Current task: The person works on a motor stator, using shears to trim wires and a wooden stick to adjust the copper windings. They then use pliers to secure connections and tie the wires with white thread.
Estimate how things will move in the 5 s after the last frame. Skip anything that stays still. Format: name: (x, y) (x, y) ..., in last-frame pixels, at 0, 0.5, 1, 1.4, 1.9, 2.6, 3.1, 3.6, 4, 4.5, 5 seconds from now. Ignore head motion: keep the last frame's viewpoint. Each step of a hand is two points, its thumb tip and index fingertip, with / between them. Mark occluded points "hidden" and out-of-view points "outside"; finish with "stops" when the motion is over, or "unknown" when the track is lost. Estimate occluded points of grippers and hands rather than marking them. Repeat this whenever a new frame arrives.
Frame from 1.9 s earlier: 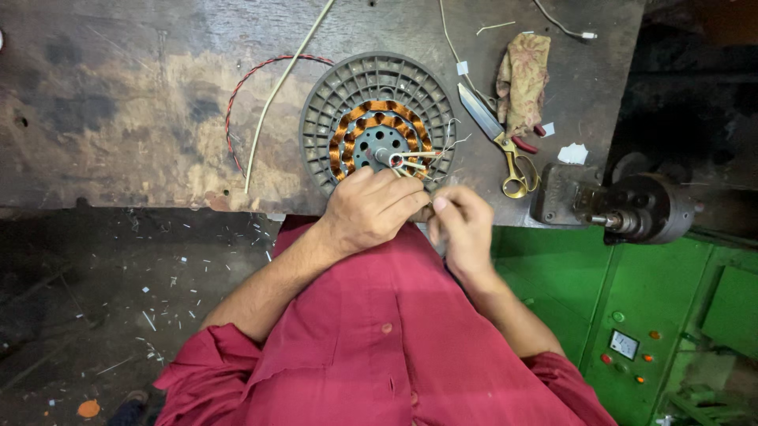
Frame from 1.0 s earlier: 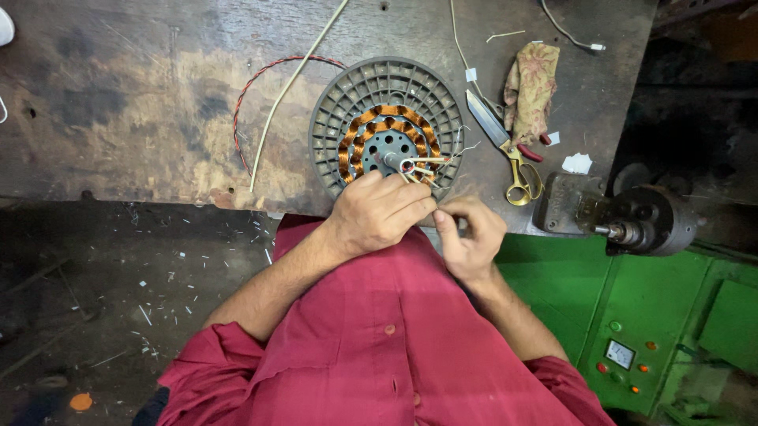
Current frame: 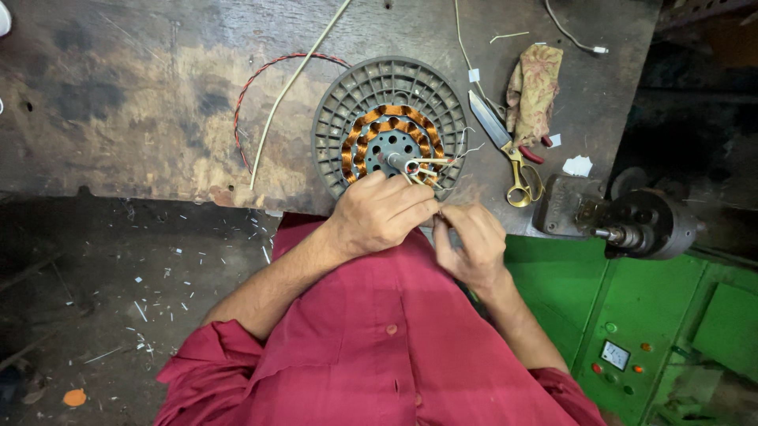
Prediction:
bunch of sleeved lead wires: (424, 174) (423, 173) (424, 175) (423, 175) (422, 173) (419, 173) (420, 173) (421, 173) (420, 171) (409, 167) (407, 164)
right hand: (442, 218)/(445, 209) (442, 211)/(454, 195) (438, 214)/(442, 206) (435, 222)/(439, 208) (444, 215)/(437, 221) (433, 218)/(452, 202) (434, 219)/(436, 210) (439, 211)/(444, 207) (443, 211)/(446, 206) (448, 216)/(443, 205) (505, 193)/(506, 172)

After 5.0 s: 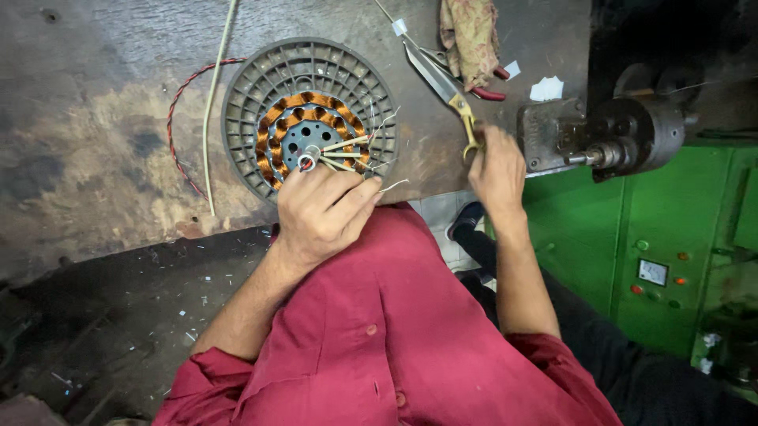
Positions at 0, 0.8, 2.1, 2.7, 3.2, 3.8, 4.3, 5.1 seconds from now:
shears with brass handles: (459, 104) (400, 197) (402, 187) (427, 204) (422, 196) (413, 179) (423, 176) (454, 200)
left hand: (378, 193)/(377, 181) (370, 202)/(374, 189) (371, 188)/(365, 190) (386, 174)/(373, 132) (386, 171)/(376, 119) (387, 172)/(382, 135) (385, 175)/(388, 139) (381, 197)/(384, 175)
right hand: (482, 151)/(478, 129) (383, 248)/(409, 205) (386, 234)/(414, 201) (416, 243)/(431, 216) (419, 241)/(430, 213) (401, 221)/(416, 191) (411, 208)/(419, 201) (462, 255)/(491, 228)

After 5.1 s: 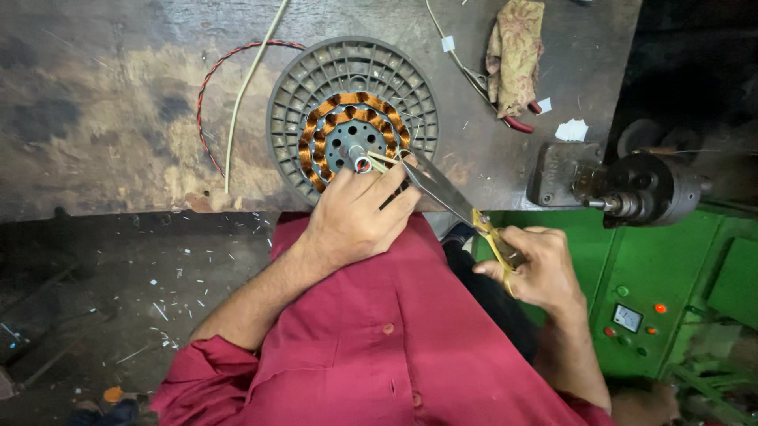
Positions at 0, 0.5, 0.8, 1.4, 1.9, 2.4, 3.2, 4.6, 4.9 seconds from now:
shears with brass handles: (476, 219) (495, 228) (503, 227) (516, 226) (467, 136) (454, 144) stops
motor stator with copper windings: (354, 143) (354, 143) (354, 143) (354, 143) (354, 143) (346, 159) (355, 158) stops
bunch of sleeved lead wires: (385, 163) (389, 163) (389, 162) (389, 166) (386, 184) (380, 184) (378, 190) (375, 201) (376, 199)
left hand: (407, 207)/(415, 185) (403, 200)/(416, 182) (402, 195)/(415, 182) (398, 196)/(419, 177) (372, 224)/(367, 205) (337, 229)/(276, 157) (374, 226)/(368, 213) (362, 206)/(365, 194) (362, 205)/(366, 192)
right hand: (473, 274)/(505, 251) (498, 283)/(529, 263) (511, 279)/(537, 259) (514, 268)/(533, 258) (466, 173)/(480, 148) (405, 204)/(421, 111) (397, 208)/(399, 197) (386, 208)/(387, 196) (384, 201)/(388, 195)

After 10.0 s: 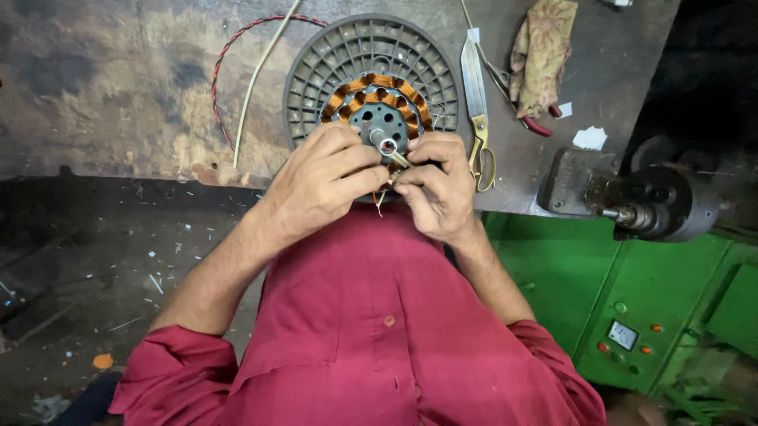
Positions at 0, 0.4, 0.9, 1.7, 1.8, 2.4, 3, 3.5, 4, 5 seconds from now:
right hand: (393, 183)/(403, 178) (389, 188)/(400, 177) (393, 188)/(395, 173) (400, 191)/(402, 178) (400, 192)/(402, 177) (394, 185)/(401, 173) (385, 201)/(390, 190) (372, 202)/(380, 183) (374, 192)/(386, 179) (390, 199)/(396, 196)

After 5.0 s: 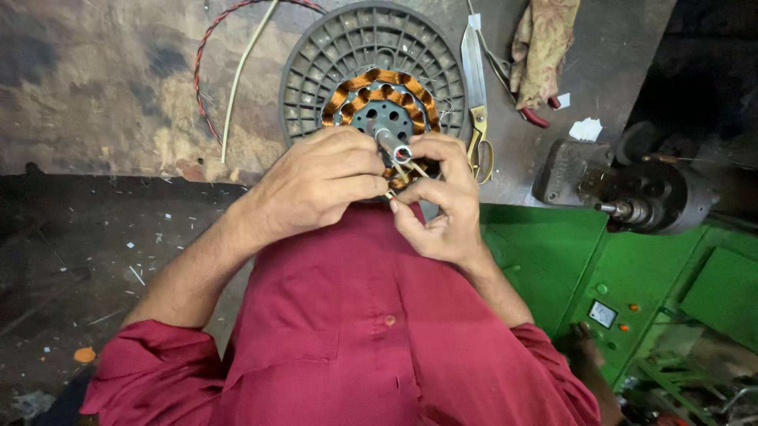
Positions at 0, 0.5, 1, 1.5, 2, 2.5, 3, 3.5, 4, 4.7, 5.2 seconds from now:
motor stator with copper windings: (380, 124) (380, 124) (380, 124) (380, 124) (380, 124) (377, 125) (396, 135) stops
bunch of sleeved lead wires: (398, 183) (397, 178) (396, 184) (398, 183) (396, 183) (428, 181) (420, 180) stops
left hand: (362, 191)/(379, 185) (372, 197)/(379, 190) (374, 185)/(384, 182) (383, 191)/(377, 179) (389, 198)/(382, 187) (416, 196)/(426, 166) (399, 198)/(413, 181) (401, 199)/(412, 178) (397, 194)/(409, 172) (400, 196)/(407, 187) (404, 195)/(413, 189)
right hand: (395, 203)/(402, 200) (391, 206)/(396, 190) (395, 198)/(400, 190) (393, 200)/(397, 186) (385, 200)/(397, 186) (427, 184)/(434, 176) (422, 194)/(422, 186) (409, 194)/(419, 189) (409, 189)/(417, 187) (416, 194)/(422, 188) (415, 195)/(419, 184)

